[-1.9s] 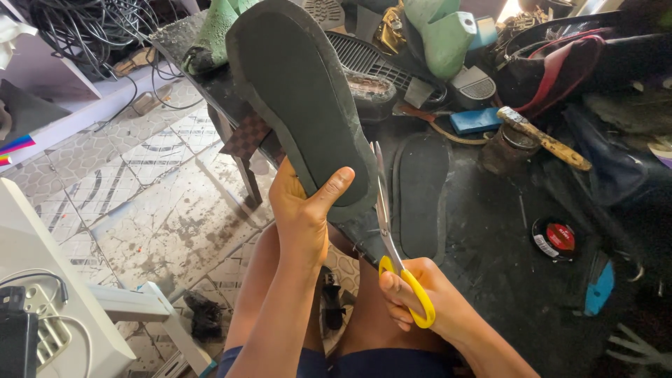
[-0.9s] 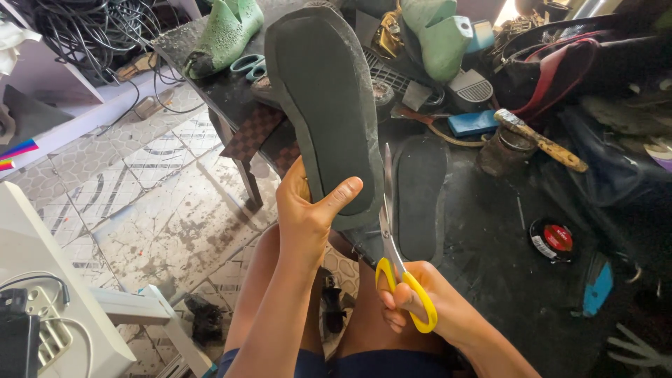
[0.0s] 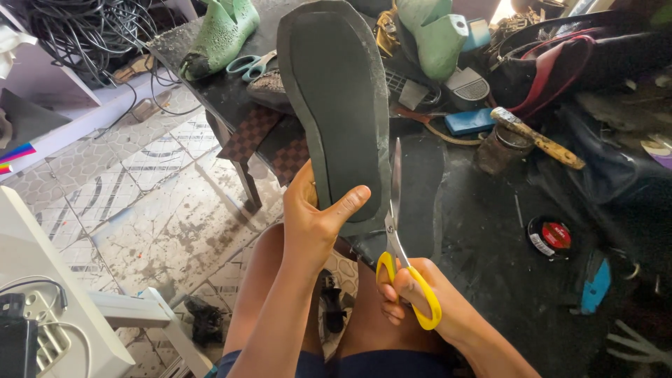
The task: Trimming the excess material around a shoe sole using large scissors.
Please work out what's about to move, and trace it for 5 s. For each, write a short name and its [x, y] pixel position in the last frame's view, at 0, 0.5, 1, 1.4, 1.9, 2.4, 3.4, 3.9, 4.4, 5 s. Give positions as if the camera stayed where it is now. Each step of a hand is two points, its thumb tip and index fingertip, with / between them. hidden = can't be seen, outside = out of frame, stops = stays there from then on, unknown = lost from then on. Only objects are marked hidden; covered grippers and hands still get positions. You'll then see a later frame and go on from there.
black shoe sole with gray border: [339, 116] [339, 119] [340, 119] [341, 117] [358, 121] [364, 127] [364, 129] [356, 127] [335, 150] [347, 170]
large yellow-handled scissors: [392, 231] [391, 232] [391, 232] [393, 234] [398, 230] [402, 228] [405, 233] [404, 235] [402, 262] [409, 244]
left hand: [367, 188]/[355, 159] [365, 188]/[355, 160] [365, 188]/[355, 160] [365, 189]/[355, 158] [374, 197]/[366, 165] [379, 200]/[370, 168] [382, 202]/[374, 171] [387, 212]/[355, 151] [335, 173]/[341, 166] [353, 189]/[355, 185]
right hand: [394, 272]/[389, 293] [393, 272]/[399, 300] [391, 272]/[404, 301] [397, 285]/[396, 300] [404, 276]/[398, 294] [404, 261]/[403, 290] [399, 263]/[407, 296] [398, 264]/[409, 296] [390, 278]/[408, 302] [420, 296]/[407, 307]

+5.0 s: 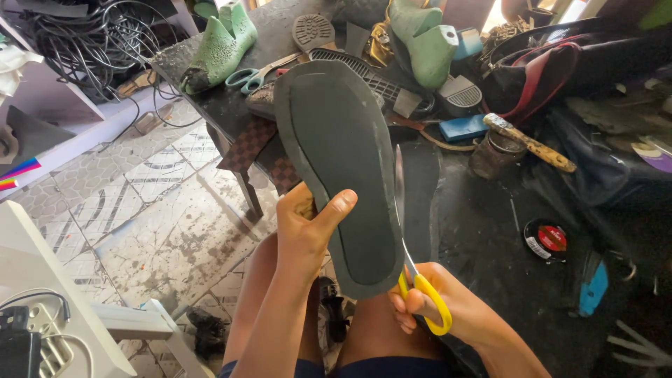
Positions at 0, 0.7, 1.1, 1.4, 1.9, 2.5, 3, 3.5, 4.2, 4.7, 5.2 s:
black shoe sole with gray border: [342, 176] [351, 183] [350, 182] [348, 184] [348, 185] [350, 188] [353, 188] [350, 189] stops
left hand: [348, 194]/[350, 191] [355, 201]/[358, 196] [355, 201]/[358, 197] [355, 203]/[358, 199] [352, 205]/[353, 202] [351, 209]/[357, 201] [357, 212]/[362, 203] [353, 209]/[358, 203] stops
right hand: [415, 297]/[404, 309] [419, 290]/[399, 303] [419, 281]/[404, 304] [414, 282]/[405, 307] [405, 283]/[408, 309] [406, 296]/[401, 309] [414, 287]/[403, 304] [409, 292]/[403, 308] [405, 283]/[404, 308] stops

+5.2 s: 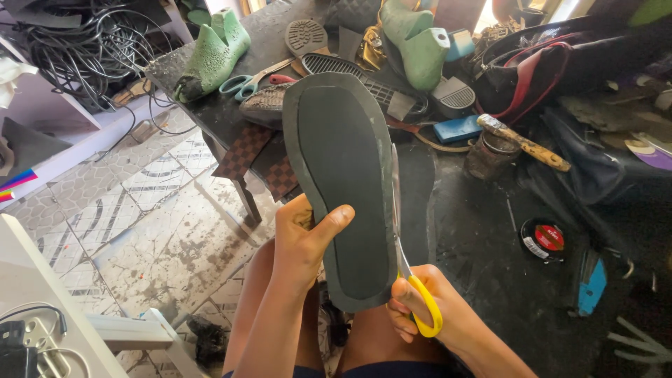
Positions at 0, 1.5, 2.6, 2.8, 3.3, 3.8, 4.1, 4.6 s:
black shoe sole with gray border: [342, 190] [354, 195] [365, 199] [365, 199] [372, 207] stops
large yellow-handled scissors: [399, 245] [402, 236] [410, 232] [410, 231] [420, 226] stops
left hand: [347, 210]/[352, 204] [354, 217]/[359, 208] [363, 224]/[369, 215] [362, 223]/[368, 216] [366, 231]/[372, 222] [368, 234]/[375, 224] stops
right hand: [398, 282]/[406, 310] [398, 277]/[408, 301] [410, 269]/[414, 299] [404, 270]/[417, 299] [430, 272]/[419, 295] [422, 263]/[419, 296] [421, 263]/[420, 296] [410, 267]/[421, 297]

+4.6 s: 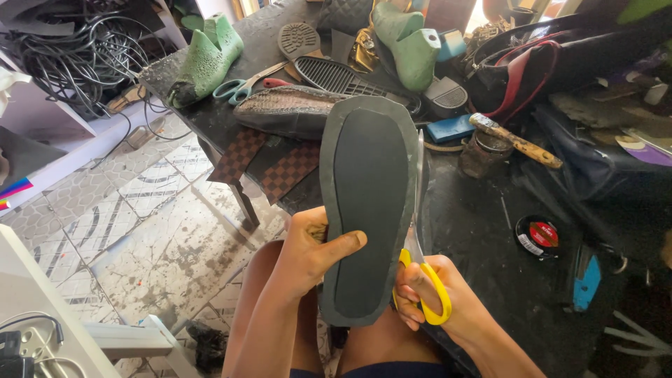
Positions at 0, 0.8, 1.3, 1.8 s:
black shoe sole with gray border: [366, 210] [358, 222] stops
left hand: [360, 239]/[369, 224] [358, 215]/[354, 183] [359, 222]/[355, 183] [363, 227]/[360, 185]
right hand: [403, 267]/[415, 297] [414, 276]/[410, 299] [416, 277]/[407, 297] [429, 263]/[416, 292]

